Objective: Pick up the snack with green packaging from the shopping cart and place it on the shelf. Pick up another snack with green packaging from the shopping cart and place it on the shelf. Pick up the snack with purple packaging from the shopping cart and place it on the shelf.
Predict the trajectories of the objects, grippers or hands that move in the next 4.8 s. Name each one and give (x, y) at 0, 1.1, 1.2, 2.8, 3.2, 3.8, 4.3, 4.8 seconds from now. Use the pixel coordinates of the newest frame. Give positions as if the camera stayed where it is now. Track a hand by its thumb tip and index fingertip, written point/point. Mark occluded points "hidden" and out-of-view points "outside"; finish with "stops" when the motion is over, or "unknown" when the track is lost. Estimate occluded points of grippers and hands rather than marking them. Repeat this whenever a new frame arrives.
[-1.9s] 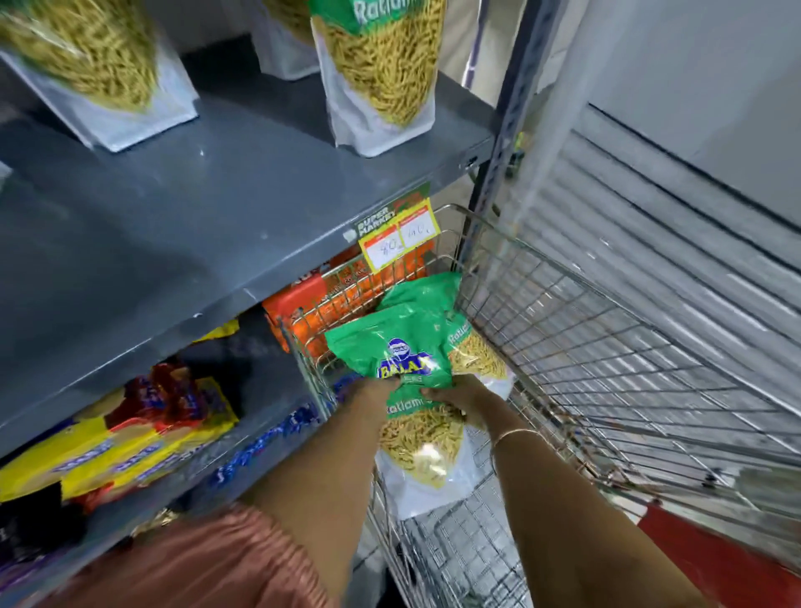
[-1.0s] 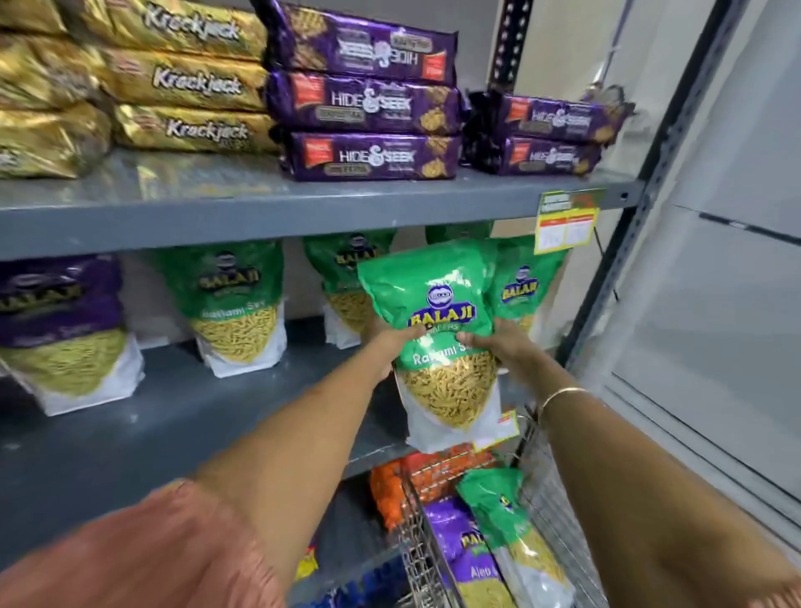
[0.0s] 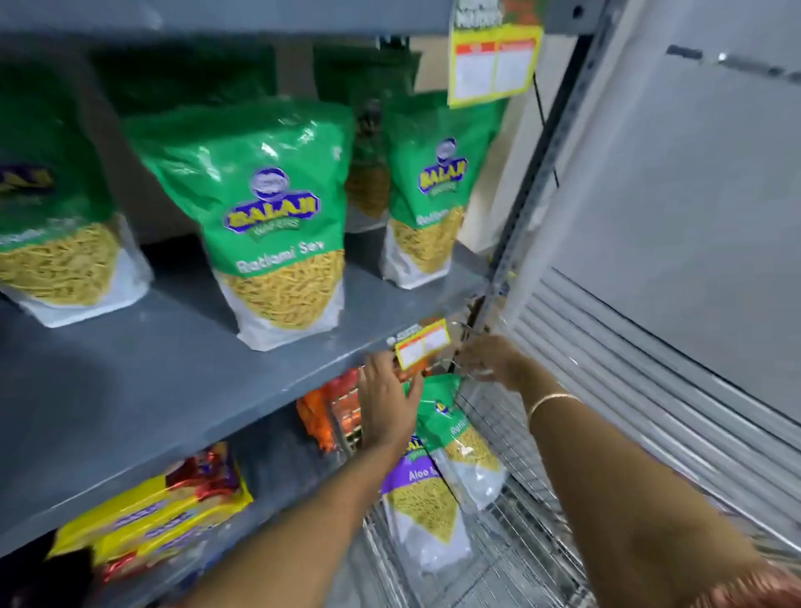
green Balaji Ratlami Sev pouch: (456, 436) (441, 442) (445, 438) (93, 301) (103, 304) stops
purple Balaji Aloo Sev pouch: (421, 491) (421, 491) (421, 491) (421, 491) (410, 488) (415, 491) (459, 436) (247, 404)
left hand: (418, 372)/(392, 360) (446, 465)/(430, 461) (442, 464)/(427, 455) (101, 402)/(10, 403) (410, 443)/(404, 440) (414, 477)/(404, 479) (447, 447)/(442, 424) (203, 444)/(188, 396)
right hand: (460, 348)/(458, 358) (457, 459)/(457, 458) (457, 461)/(453, 452) (193, 373)/(215, 331) (434, 440)/(435, 429) (425, 490)/(436, 488) (471, 460)/(474, 444) (260, 452)/(282, 399)

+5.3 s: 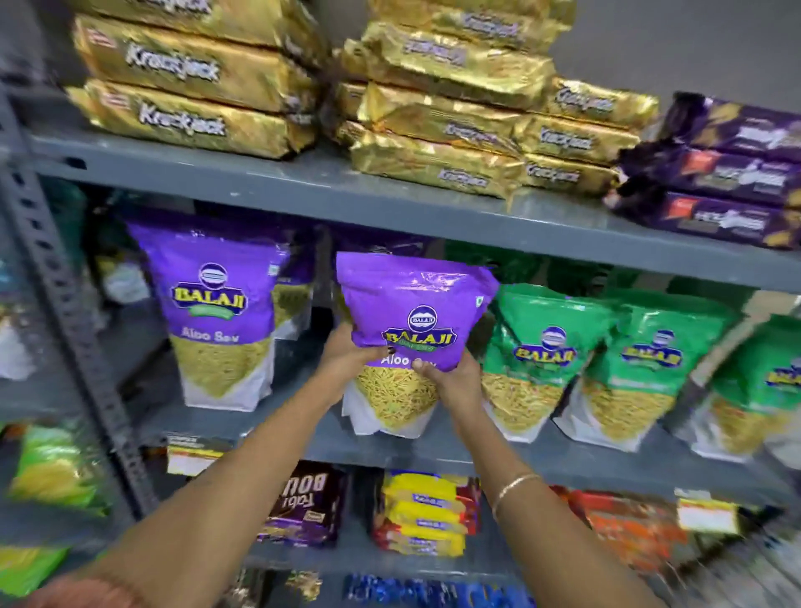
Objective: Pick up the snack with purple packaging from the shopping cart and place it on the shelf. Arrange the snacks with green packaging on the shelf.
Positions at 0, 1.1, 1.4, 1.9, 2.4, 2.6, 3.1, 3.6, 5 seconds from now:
green Balaji Ratlami Sev pouch: (536, 361) (536, 361) (536, 361) (533, 361) (519, 359) (516, 360) (514, 358) (524, 357) (524, 357)
purple Balaji Aloo Sev pouch: (407, 345) (372, 338) (370, 338) (358, 337) stops
left hand: (387, 355)/(375, 329) (360, 404)/(335, 366) (359, 401)/(335, 364) (421, 403)/(377, 376) (516, 419)/(477, 384) (505, 418)/(468, 386) (490, 422)/(465, 385) (550, 448)/(521, 404) (617, 444)/(575, 406)
right hand: (414, 369)/(430, 349) (395, 279)/(439, 275) (361, 246)/(368, 245) (489, 283)/(496, 271) (536, 297)/(536, 282) (550, 286)/(564, 276) (508, 416)/(525, 398) (639, 360)/(645, 350) (632, 439)/(657, 419)

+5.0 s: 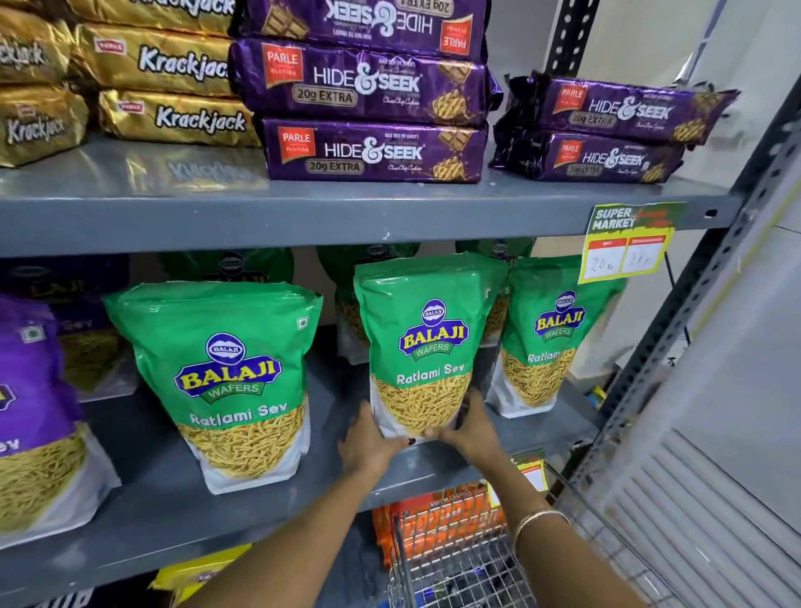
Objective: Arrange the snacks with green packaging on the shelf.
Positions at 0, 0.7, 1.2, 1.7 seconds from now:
left hand: (412, 437)/(372, 403) (242, 468)/(213, 443) (248, 484)/(198, 448) (401, 438)/(373, 411)
right hand: (423, 428)/(454, 393) (274, 465)/(303, 423) (303, 463)/(328, 434) (432, 435)/(449, 406)

